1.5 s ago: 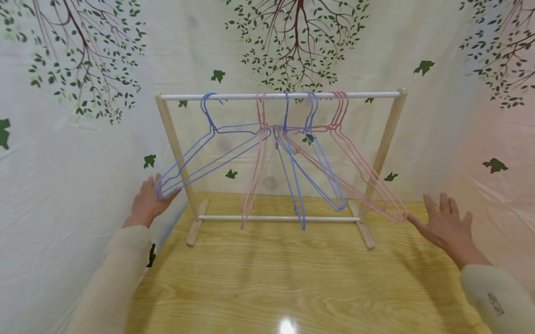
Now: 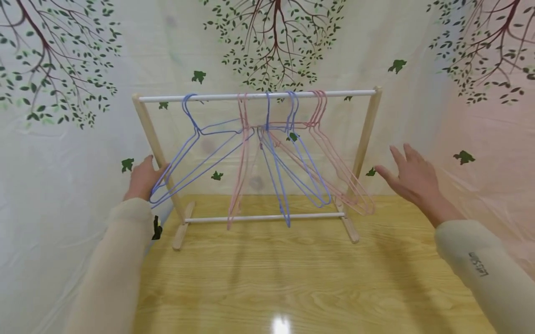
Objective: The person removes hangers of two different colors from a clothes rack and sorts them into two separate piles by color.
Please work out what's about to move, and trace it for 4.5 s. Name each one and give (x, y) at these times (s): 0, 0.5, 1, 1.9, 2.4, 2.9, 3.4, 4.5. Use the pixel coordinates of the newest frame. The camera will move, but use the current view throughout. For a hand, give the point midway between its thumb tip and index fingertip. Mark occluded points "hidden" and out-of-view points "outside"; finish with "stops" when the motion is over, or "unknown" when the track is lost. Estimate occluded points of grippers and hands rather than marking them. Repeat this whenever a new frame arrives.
pink wire hanger: (324, 158) (324, 158) (324, 158) (331, 160) (340, 157) (354, 158) (361, 172) (399, 190)
right hand: (385, 156) (362, 153) (347, 157) (351, 160) (361, 156) (378, 162) (392, 185) (432, 222)

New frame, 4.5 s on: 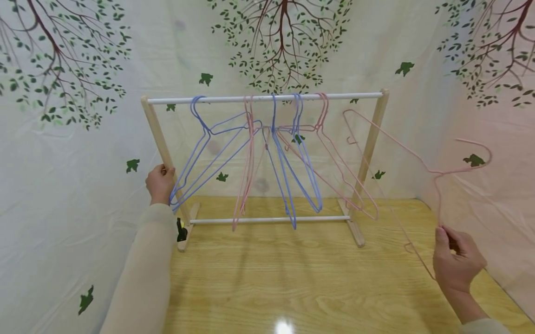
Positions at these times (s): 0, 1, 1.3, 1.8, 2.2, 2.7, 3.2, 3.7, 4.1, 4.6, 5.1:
pink wire hanger: (406, 192) (448, 188) (440, 195) (418, 218) (411, 234) (414, 246) (410, 250) stops
right hand: (441, 226) (479, 230) (471, 230) (448, 239) (439, 250) (449, 257) (450, 253) (432, 227) (409, 196) (376, 162) (345, 152)

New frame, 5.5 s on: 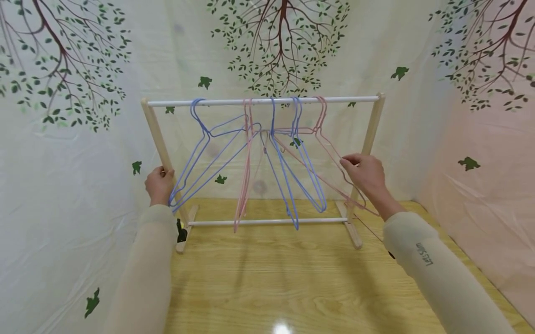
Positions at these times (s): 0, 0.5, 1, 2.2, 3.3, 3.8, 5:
pink wire hanger: (327, 165) (328, 165) (336, 163) (358, 171) (392, 190) (412, 194) (432, 203)
right hand: (342, 159) (346, 158) (354, 157) (387, 179) (421, 214) (441, 226) (458, 228)

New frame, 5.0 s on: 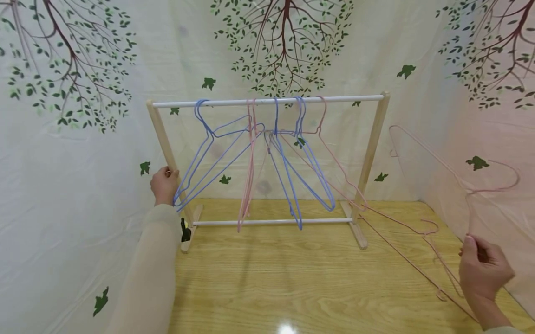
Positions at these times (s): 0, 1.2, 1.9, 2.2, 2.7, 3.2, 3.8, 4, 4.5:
pink wire hanger: (441, 207) (415, 236) (417, 247) stops
right hand: (469, 235) (443, 245) (450, 247) (447, 240) (422, 210) (380, 170) (340, 155) (336, 157) (333, 159)

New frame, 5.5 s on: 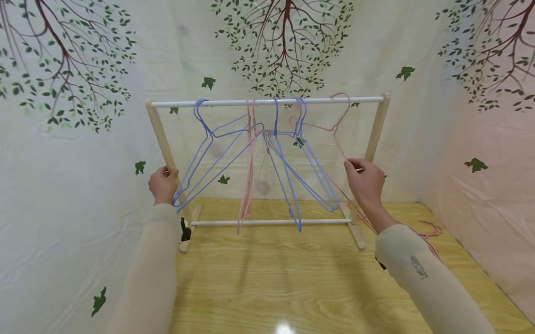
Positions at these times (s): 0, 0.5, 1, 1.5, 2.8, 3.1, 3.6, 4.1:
pink wire hanger: (332, 164) (346, 163) (355, 173) (367, 183) (417, 200) (434, 201) (430, 208) (415, 226)
right hand: (347, 160) (360, 161) (376, 180) (391, 195) (443, 220) (459, 222) (457, 225) (437, 235)

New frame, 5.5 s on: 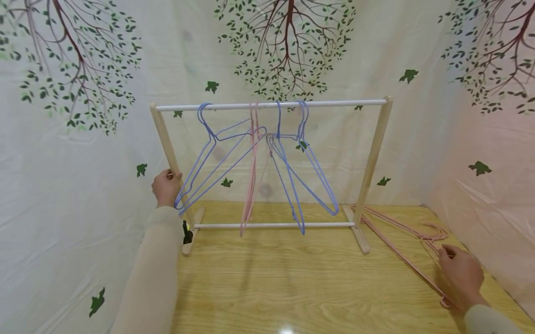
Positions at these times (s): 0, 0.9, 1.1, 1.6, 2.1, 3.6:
blue wire hanger: (308, 172) (308, 172) (308, 172) (308, 172) (308, 172) (316, 163)
right hand: (444, 247) (411, 213) (395, 197) (350, 165) (330, 161) (327, 157)

